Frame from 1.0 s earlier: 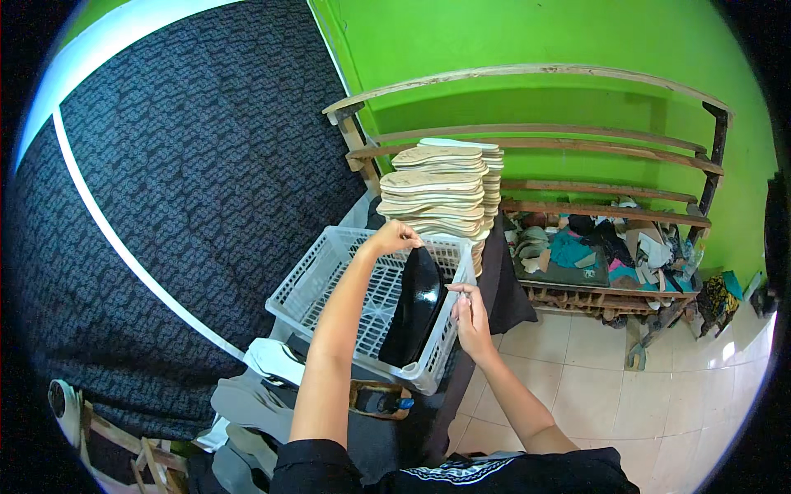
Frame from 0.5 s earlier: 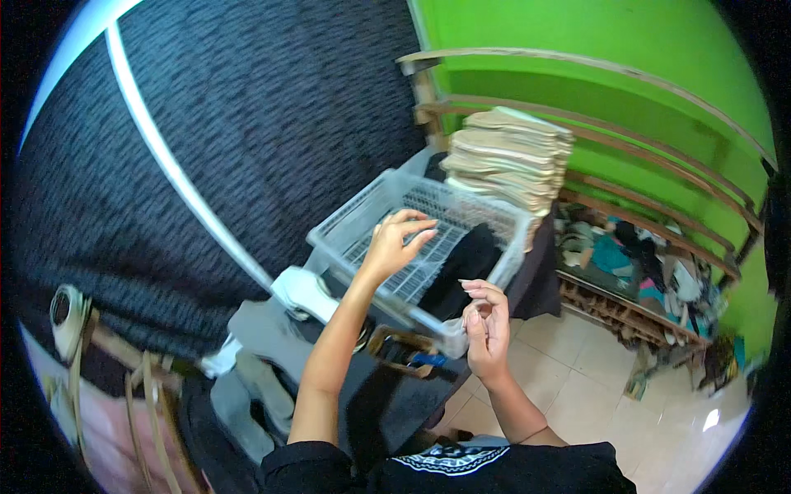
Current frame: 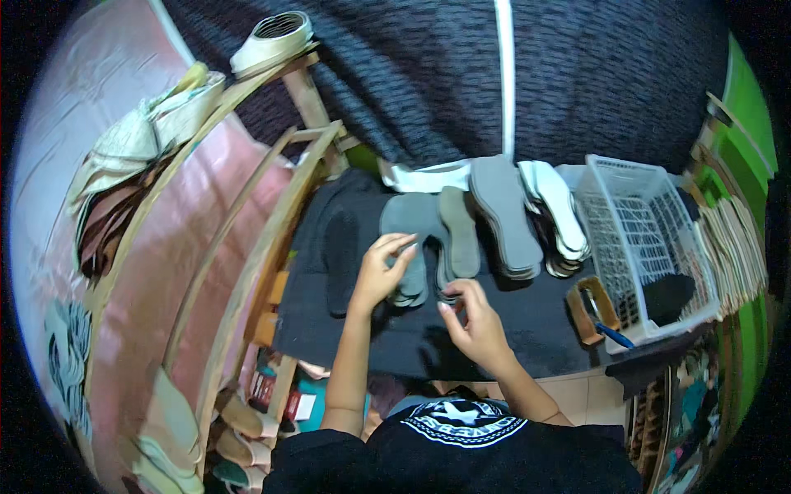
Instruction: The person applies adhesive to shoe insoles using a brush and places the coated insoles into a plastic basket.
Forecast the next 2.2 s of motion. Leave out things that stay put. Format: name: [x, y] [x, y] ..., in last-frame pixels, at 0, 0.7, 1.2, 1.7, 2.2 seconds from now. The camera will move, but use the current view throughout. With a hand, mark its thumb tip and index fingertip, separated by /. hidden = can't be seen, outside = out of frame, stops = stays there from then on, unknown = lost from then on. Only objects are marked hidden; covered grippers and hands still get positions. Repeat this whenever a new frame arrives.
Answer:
black shoe insole: [341, 259] [341, 259] [333, 259] [328, 254] [385, 318]
left hand: [414, 250]/[415, 238] [307, 238]/[314, 237] [299, 268]/[311, 263] [296, 294]/[323, 293] [313, 288]/[331, 283]
right hand: [445, 310]/[452, 294] [356, 328]/[354, 324] [355, 307]/[352, 314] [364, 295]/[360, 303] [462, 349]/[459, 354]

